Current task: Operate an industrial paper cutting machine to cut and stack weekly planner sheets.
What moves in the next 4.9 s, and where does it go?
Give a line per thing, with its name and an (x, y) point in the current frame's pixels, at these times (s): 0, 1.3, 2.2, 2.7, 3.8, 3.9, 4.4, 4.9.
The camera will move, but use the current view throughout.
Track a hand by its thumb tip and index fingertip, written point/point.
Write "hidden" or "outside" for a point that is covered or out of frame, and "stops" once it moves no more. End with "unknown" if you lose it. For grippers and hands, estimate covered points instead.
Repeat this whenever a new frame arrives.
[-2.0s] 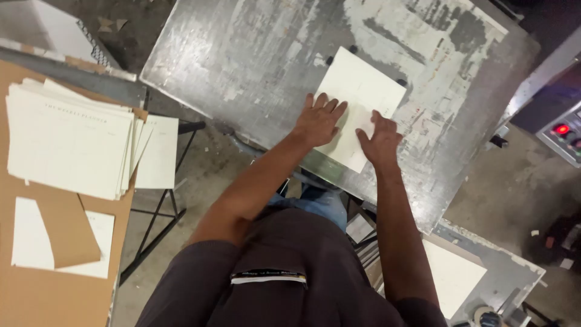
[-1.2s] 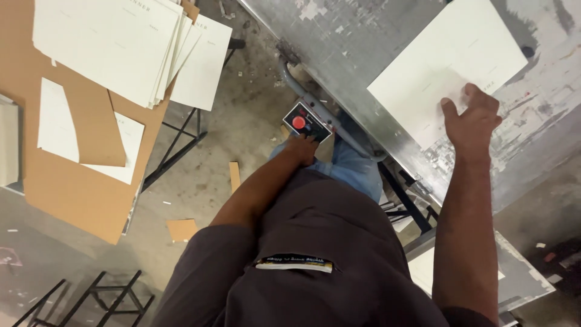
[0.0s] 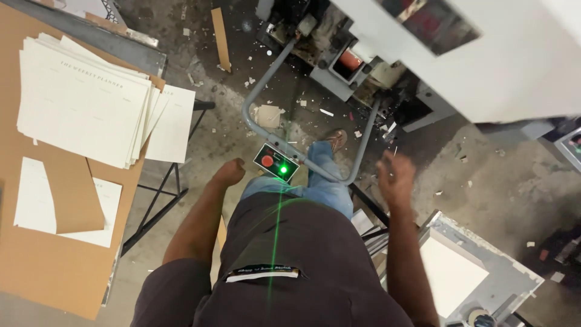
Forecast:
cream weekly planner sheets: hidden hidden (373, 101) (371, 101) (293, 102) (254, 90) (100, 121) (97, 113)
left hand: (242, 170)/(243, 163) (296, 162)/(301, 154) (323, 127)/(320, 107) (320, 124)/(317, 108) (257, 127)/(260, 120) (226, 123)/(224, 114) (103, 150)/(98, 145) (105, 150)/(81, 159)
right hand: (379, 162)/(386, 153) (370, 179)/(372, 169) (391, 160)/(382, 160) (383, 153)/(377, 153) (355, 175)/(353, 167) (355, 177)/(353, 170) (359, 176)/(359, 170) (362, 183)/(362, 177)

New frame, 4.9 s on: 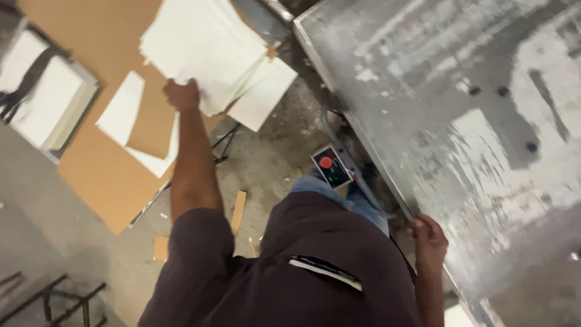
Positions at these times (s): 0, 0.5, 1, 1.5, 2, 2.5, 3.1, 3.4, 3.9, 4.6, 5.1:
cream weekly planner sheets: outside outside outside outside outside outside outside outside outside (444, 179) (428, 173)
left hand: (191, 79)/(168, 79) (287, 127)/(295, 118) (302, 140)/(306, 133) (297, 144)/(302, 137) (295, 141)/(300, 135) (300, 144)/(304, 137) (300, 146)/(305, 138) (300, 146)/(303, 139) (305, 149)/(308, 143) (405, 187)/(399, 195) (390, 186)/(390, 196)
right hand: (418, 221)/(419, 215) (451, 274)/(450, 277) (441, 295)/(480, 309) (446, 299)/(472, 305) (449, 308)/(475, 309) (447, 306)/(474, 307) (443, 300)/(472, 307) (453, 311)/(477, 309) outside (406, 220)/(403, 206) (435, 226)/(426, 218)

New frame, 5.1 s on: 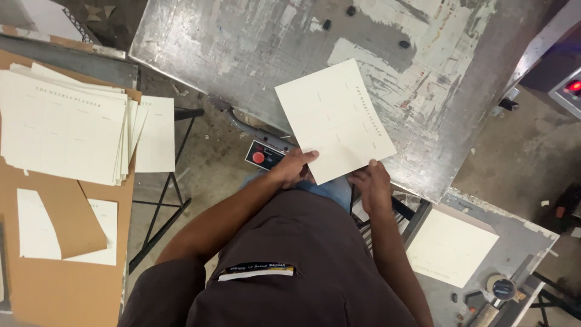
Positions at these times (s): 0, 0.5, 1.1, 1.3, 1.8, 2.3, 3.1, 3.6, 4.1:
cream weekly planner sheets: (336, 121) (355, 105) (362, 110) (360, 111) (358, 117) (364, 107) (351, 84) stops
left hand: (316, 151)/(323, 157) (305, 83)/(294, 52) (306, 97)/(310, 87) (306, 103)/(308, 94) (300, 107)/(302, 100) (301, 81)/(302, 51) (301, 112)/(301, 98) (300, 111)/(301, 97) (297, 118)/(296, 94)
right hand: (371, 159)/(363, 156) (389, 138)/(393, 127) (391, 133)/(403, 118) (389, 133)/(399, 120) (408, 141)/(411, 129) (411, 142)/(408, 133) (366, 132)/(364, 126) (372, 122)/(377, 112) (373, 116)/(379, 106)

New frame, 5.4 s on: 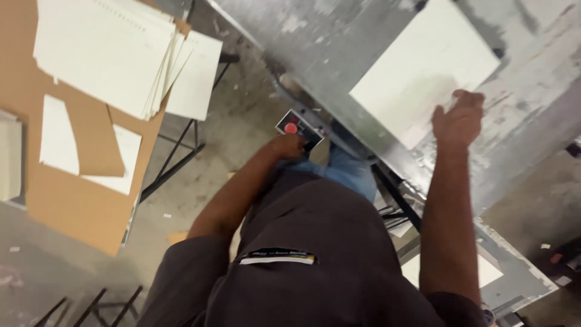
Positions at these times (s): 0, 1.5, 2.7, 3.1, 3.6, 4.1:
cream weekly planner sheets: (425, 73) hidden hidden (474, 54) (421, 85) (418, 86)
left hand: (302, 152)/(302, 148) (261, 132)/(264, 126) (304, 132)/(307, 124) (353, 128)/(361, 117) (357, 106)/(354, 84) (356, 102)/(352, 85)
right hand: (434, 110)/(454, 98) (459, 128)/(494, 111) (401, 172)/(406, 161) (432, 169)/(438, 159) (430, 158)/(420, 153) (416, 146)/(409, 147)

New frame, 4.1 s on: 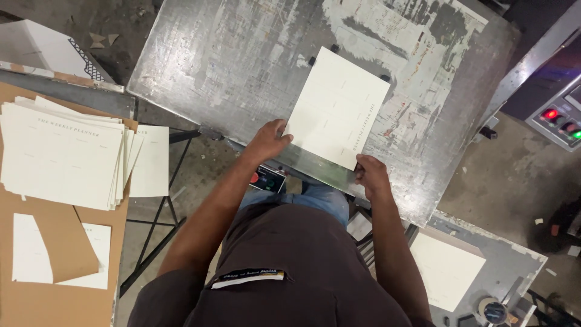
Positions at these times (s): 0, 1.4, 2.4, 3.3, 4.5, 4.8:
cream weekly planner sheets: (337, 108) (158, 119) (65, 159) stops
cream weekly planner sheets: (443, 272) (443, 272) (443, 272) (461, 262) (470, 269) (419, 154)
left hand: (290, 136)/(284, 124) (157, 163)/(147, 160) (136, 180)/(120, 172) (225, 182)/(226, 174) (264, 183)/(263, 185) (319, 176)/(321, 179)
right hand: (359, 157)/(355, 160) (333, 181)/(332, 173) (387, 212)/(389, 209) (427, 239)/(445, 226) (477, 269)/(478, 273) (393, 200)/(394, 200)

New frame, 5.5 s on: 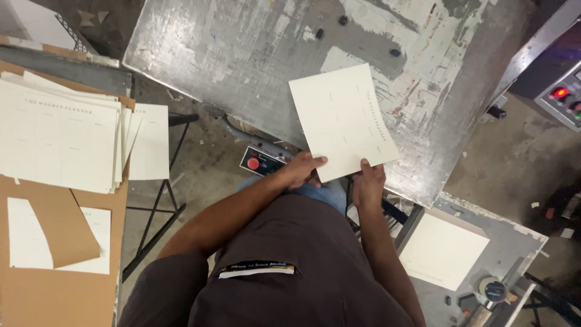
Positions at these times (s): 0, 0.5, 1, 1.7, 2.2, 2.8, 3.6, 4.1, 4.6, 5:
cream weekly planner sheets: (343, 123) (357, 113) (359, 117) (359, 131) (357, 132) (366, 117) (346, 93) stops
left hand: (324, 156)/(329, 159) (314, 83)/(305, 48) (302, 109)/(305, 101) (298, 122)/(299, 113) (298, 120)/(301, 114) (291, 106)/(287, 84) (299, 119)/(298, 105) (297, 125)/(294, 104) (295, 131)/(292, 103) (295, 131)/(291, 104)
right hand: (365, 160)/(365, 152) (387, 149)/(392, 139) (382, 144)/(392, 133) (378, 151)/(387, 140) (399, 154)/(401, 139) (382, 161)/(381, 155) (361, 138)/(358, 133) (365, 136)/(371, 124) (365, 132)/(369, 123) (365, 129)/(372, 121)

